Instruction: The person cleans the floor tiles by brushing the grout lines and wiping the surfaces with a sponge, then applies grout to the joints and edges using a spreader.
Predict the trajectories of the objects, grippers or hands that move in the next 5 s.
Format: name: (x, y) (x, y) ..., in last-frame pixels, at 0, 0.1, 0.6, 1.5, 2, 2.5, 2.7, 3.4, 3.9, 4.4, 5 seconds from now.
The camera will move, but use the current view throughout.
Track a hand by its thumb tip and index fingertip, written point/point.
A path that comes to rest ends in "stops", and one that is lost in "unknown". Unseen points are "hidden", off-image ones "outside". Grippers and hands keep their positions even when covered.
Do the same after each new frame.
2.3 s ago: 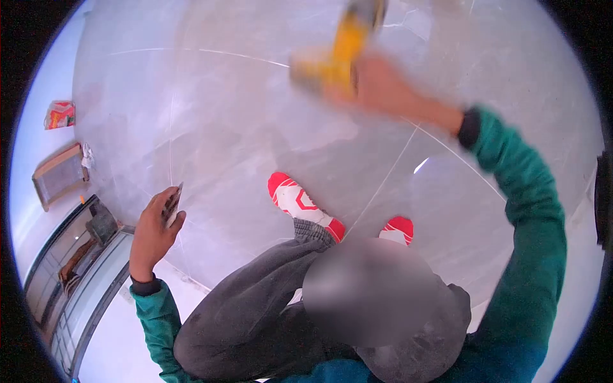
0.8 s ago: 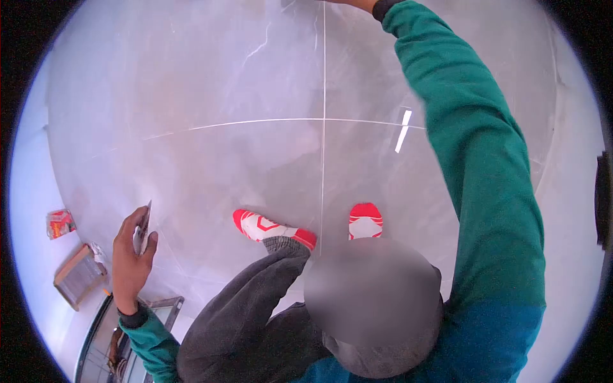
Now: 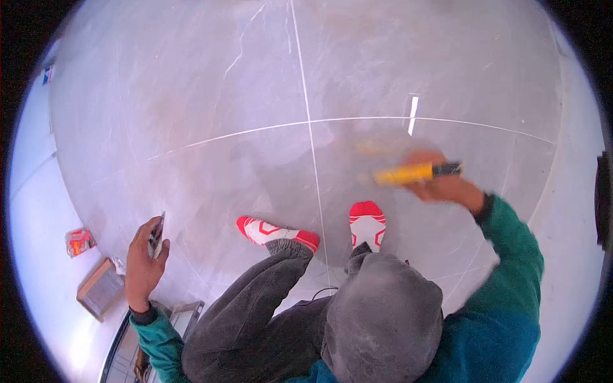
yellow-handled paintbrush: (407, 174) (414, 216) (307, 69) (449, 151) (452, 308) (507, 174) (544, 99) (503, 240) (466, 309) (477, 288) hidden
flat dark grout spreader: (157, 236) (162, 235) (182, 226) (310, 135) (223, 61) outside (514, 41) (564, 111) (552, 105) (561, 105) (559, 94)
left hand: (164, 243)/(157, 221) (167, 242)/(160, 220) (197, 239)/(209, 184) (300, 159)/(331, 129) (224, 70)/(241, 49) outside (515, 48)/(514, 30) (563, 113)/(562, 110) (552, 103)/(553, 107) (559, 111)/(554, 103) (559, 104)/(554, 92)
right hand: (406, 185)/(405, 174) (425, 212)/(423, 205) (304, 73)/(314, 64) (440, 162)/(440, 148) (450, 302)/(454, 300) (500, 174)/(499, 175) (537, 108)/(534, 107) (496, 243)/(496, 245) (470, 309)/(468, 309) (480, 279)/(478, 286) (448, 323)/(449, 326)

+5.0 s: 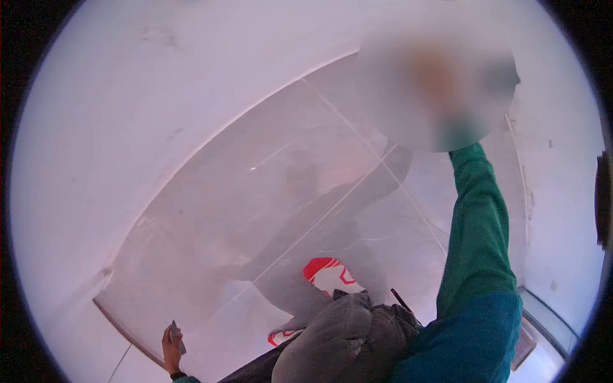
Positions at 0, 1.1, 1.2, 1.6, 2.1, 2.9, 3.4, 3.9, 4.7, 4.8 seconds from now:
yellow-handled paintbrush: hidden (178, 291) (195, 281) (396, 73) (307, 141) (229, 233) (226, 345) (246, 105) (213, 229) (215, 213)
flat dark grout spreader: (177, 336) (171, 336) (177, 344) (196, 377) (206, 382) outside outside outside (255, 317) (238, 302)
left hand: (177, 331)/(172, 325) (175, 340)/(169, 332) (176, 345)/(171, 336) (200, 378)/(192, 373) outside/(199, 375) outside outside outside (266, 311)/(252, 307) (244, 300)/(234, 295)
right hand: (417, 65)/(421, 56) (192, 276)/(184, 275) (208, 274)/(196, 267) (380, 96)/(387, 95) (313, 167)/(315, 163) (235, 249)/(234, 244) (236, 343)/(232, 339) (244, 124)/(240, 106) (213, 240)/(214, 230) (216, 225)/(218, 213)

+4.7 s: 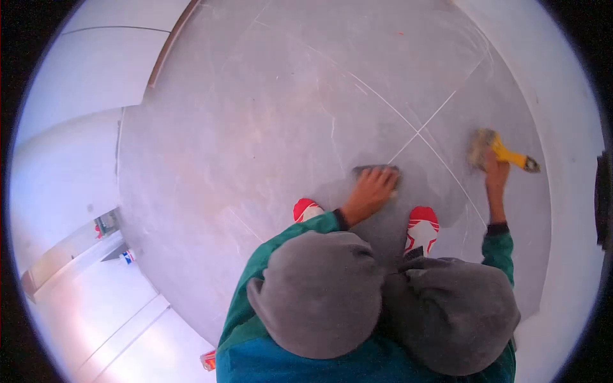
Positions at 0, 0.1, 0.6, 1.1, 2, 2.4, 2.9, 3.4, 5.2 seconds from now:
yellow-handled paintbrush: (498, 152) (516, 166) (534, 218) (534, 157) (512, 190) (419, 108) (467, 112) (324, 37) (459, 15)
flat dark grout spreader: (375, 173) (396, 150) (297, 86) (296, 92) (294, 103) (272, 137) (286, 176) (264, 95) (268, 65)
left hand: (392, 191)/(398, 173) (405, 162)/(409, 148) (304, 98)/(303, 91) (259, 64)/(255, 60) (300, 111)/(301, 90) (277, 149)/(273, 129) (284, 181)/(270, 183) (265, 100)/(253, 101) (265, 65)/(257, 63)
right hand: (489, 149)/(489, 145) (508, 163)/(507, 160) (532, 212)/(533, 207) (523, 157)/(529, 144) (505, 192)/(509, 188) (400, 104)/(405, 95) (452, 115)/(450, 108) (318, 48)/(321, 44) (455, 12)/(457, 16)

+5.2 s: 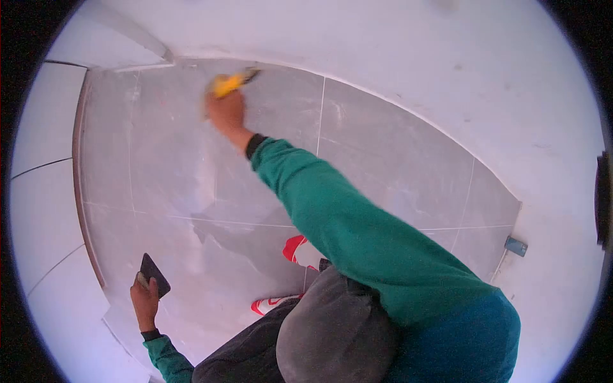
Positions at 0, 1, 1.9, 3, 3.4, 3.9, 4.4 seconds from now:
yellow-handled paintbrush: (226, 87) (353, 96) (257, 199) (155, 254) (309, 144) (408, 174) (421, 168)
flat dark grout spreader: (153, 276) (169, 313) (176, 320) (196, 321) (199, 280) (272, 266) (215, 245)
left hand: (152, 280)/(148, 279) (166, 313)/(162, 311) (173, 322)/(178, 331) (202, 324)/(193, 311) (205, 286)/(199, 283) (272, 270)/(269, 260) (211, 258)/(207, 252)
right hand: (219, 92)/(226, 89) (333, 109)/(338, 99) (254, 209)/(248, 190) (167, 259)/(161, 246) (297, 155)/(299, 140) (398, 176)/(401, 165) (407, 175)/(410, 171)

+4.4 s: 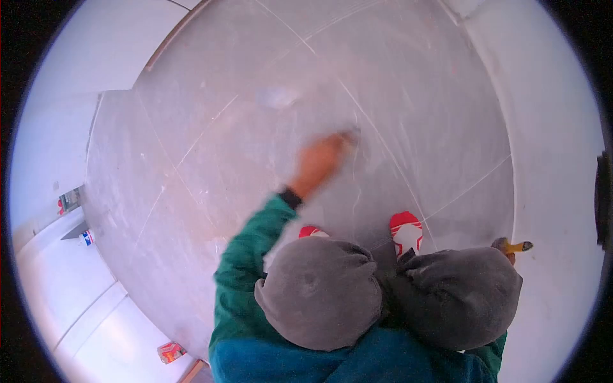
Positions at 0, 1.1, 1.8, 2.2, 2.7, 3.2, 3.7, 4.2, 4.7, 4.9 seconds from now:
yellow-handled paintbrush: (511, 247) (518, 234) (472, 33) (472, 22) outside outside (468, 3) (469, 14) (500, 65) outside
flat dark grout spreader: (350, 138) (189, 135) (155, 142) (165, 144) (188, 105) (185, 144) (185, 138) (188, 124) (190, 128) (204, 72)
left hand: (328, 144)/(328, 134) (184, 134)/(183, 133) (145, 148)/(142, 151) (155, 148)/(154, 150) (181, 108)/(181, 106) (181, 143)/(180, 147) (180, 134)/(176, 142) (183, 120)/(176, 131) (182, 121)/(177, 125) (200, 68)/(186, 81)
right hand: (501, 243)/(500, 242) (504, 216)/(509, 215) (467, 33)/(468, 34) (463, 27)/(467, 22) outside outside (462, 5)/outside (467, 22)/(467, 14) (485, 58)/(493, 56) outside

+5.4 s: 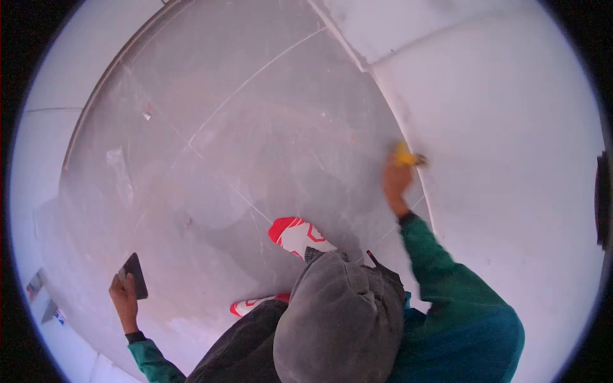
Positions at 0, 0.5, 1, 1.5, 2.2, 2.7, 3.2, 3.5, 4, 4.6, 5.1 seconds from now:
yellow-handled paintbrush: (406, 156) (364, 147) (165, 130) (323, 178) (309, 58) (346, 117) (110, 159) (220, 220) (226, 214) stops
flat dark grout spreader: (133, 277) (131, 269) (132, 282) (143, 303) (138, 283) (146, 280) (132, 266) (166, 241) (329, 113) (363, 84) (366, 78)
left hand: (129, 273)/(128, 281) (126, 270)/(125, 278) (129, 282)/(130, 290) (137, 303)/(140, 312) (131, 281)/(132, 289) (142, 279)/(140, 287) (127, 267)/(128, 266) (159, 241)/(161, 240) (195, 203)/(219, 199) (184, 210)/(195, 209) (183, 213)/(192, 209)
right hand: (379, 149)/(387, 140) (340, 150)/(341, 136) (163, 142)/(168, 126) (295, 172)/(303, 153) (288, 74)/(296, 73) (320, 121)/(324, 105) (130, 178)/(131, 171) (215, 230)/(223, 216) (329, 127)/(331, 121) (369, 88)/(374, 89) (370, 88)/(375, 84)

